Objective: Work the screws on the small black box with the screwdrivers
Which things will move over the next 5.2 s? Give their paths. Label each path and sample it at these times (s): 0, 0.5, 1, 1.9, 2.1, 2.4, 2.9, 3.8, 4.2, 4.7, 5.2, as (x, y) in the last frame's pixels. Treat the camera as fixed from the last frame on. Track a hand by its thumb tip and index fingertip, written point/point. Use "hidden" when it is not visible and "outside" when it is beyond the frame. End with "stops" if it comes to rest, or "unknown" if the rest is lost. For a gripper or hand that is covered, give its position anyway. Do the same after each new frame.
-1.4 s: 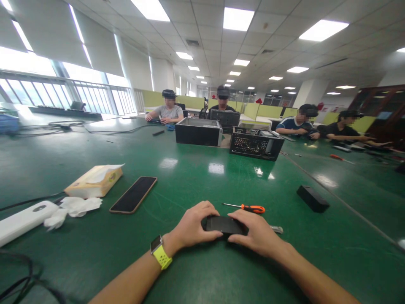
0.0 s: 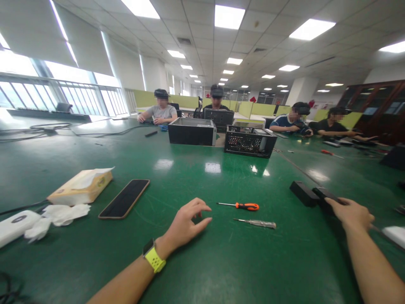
small black box: (304, 193) (304, 193) (304, 193) (223, 228) stops
orange and black screwdriver: (243, 206) (243, 206) (243, 206) (243, 206) (243, 206) (250, 194) (257, 206) (246, 200) (242, 197) (245, 201) (243, 201)
left hand: (210, 219)/(211, 214) (210, 219)/(212, 215) (210, 219)/(212, 215) (218, 237)/(216, 217) stops
right hand: (327, 197)/(339, 201) (327, 197)/(339, 201) (324, 194)/(340, 197) (229, 235)/(225, 218) (248, 210)/(247, 203) (258, 198)/(254, 197) (266, 200)/(262, 200) (249, 191)/(254, 195) (246, 191)/(239, 183) (244, 193)/(242, 183) (243, 194)/(240, 186)

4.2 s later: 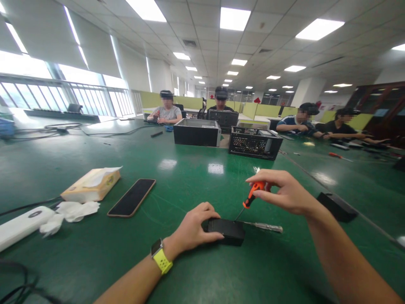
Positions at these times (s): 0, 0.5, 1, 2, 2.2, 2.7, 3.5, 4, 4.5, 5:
orange and black screwdriver: (250, 199) (253, 203) (251, 203) (254, 203) (252, 208) (245, 209) (244, 214) (243, 210) (247, 215) (244, 213)
right hand: (254, 193)/(246, 185) (252, 195)/(249, 185) (251, 197)/(248, 188) (255, 195)/(257, 197) (254, 195)/(256, 199) (246, 198)/(248, 201) (249, 209)/(241, 199) (253, 207)/(243, 199) (253, 208)/(246, 199) (253, 207)/(246, 198)

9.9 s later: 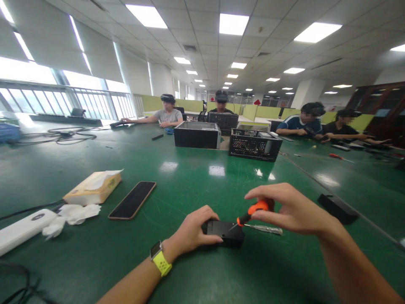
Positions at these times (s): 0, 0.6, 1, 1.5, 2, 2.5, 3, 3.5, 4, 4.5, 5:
orange and black screwdriver: (245, 218) (245, 217) (246, 216) (246, 217) (248, 214) (250, 211) (251, 212) (250, 212) (246, 216) (240, 220) (242, 219)
right hand: (253, 214)/(245, 204) (250, 210)/(245, 202) (249, 208)/(244, 201) (250, 211)/(244, 203) (254, 205)/(249, 198) (257, 206)/(252, 199) (260, 208)/(255, 200) (259, 207)/(255, 200) (252, 208)/(250, 201) (248, 217)/(239, 206) (246, 214)/(240, 203)

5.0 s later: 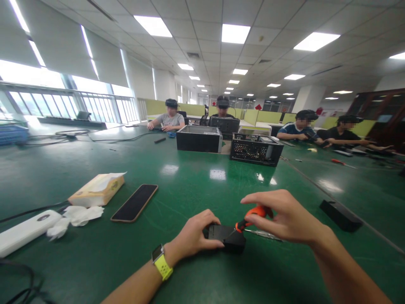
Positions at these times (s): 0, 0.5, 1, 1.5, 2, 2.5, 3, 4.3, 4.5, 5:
orange and black screwdriver: (244, 223) (245, 223) (246, 223) (246, 222) (253, 208) (251, 211) stops
clear tester screwdriver: (265, 235) (265, 235) (265, 235) (265, 235) (265, 235) (263, 232) (265, 244) (252, 239) (252, 240) (267, 233)
left hand: (225, 249)/(220, 229) (225, 249)/(220, 229) (225, 249)/(220, 228) (225, 249)/(220, 228) (224, 249)/(220, 229) (223, 247)/(221, 228) (224, 247)/(220, 228) (224, 245)/(220, 228) (223, 240)/(219, 225) (220, 237)/(218, 225)
right hand: (248, 218)/(241, 208) (248, 216)/(243, 207) (247, 216)/(242, 208) (251, 218)/(245, 210) (259, 206)/(257, 204) (265, 234)/(265, 229) (275, 249)/(271, 248) (256, 246)/(254, 245) (258, 244)/(255, 245) (264, 230)/(264, 227)

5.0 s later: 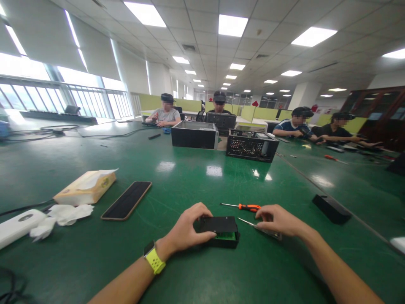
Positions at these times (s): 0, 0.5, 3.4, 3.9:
small black box: (332, 209) (332, 209) (329, 204) (248, 186)
small black box: (220, 232) (221, 232) (302, 195) (302, 195)
black box lid: (334, 205) (334, 205) (332, 201) (259, 185)
left hand: (214, 233)/(212, 221) (217, 241)/(218, 225) (207, 215)/(208, 212) (205, 210)/(205, 202)
right hand: (258, 225)/(258, 222) (222, 257)/(219, 222) (333, 209)/(344, 207) (259, 196)/(263, 187)

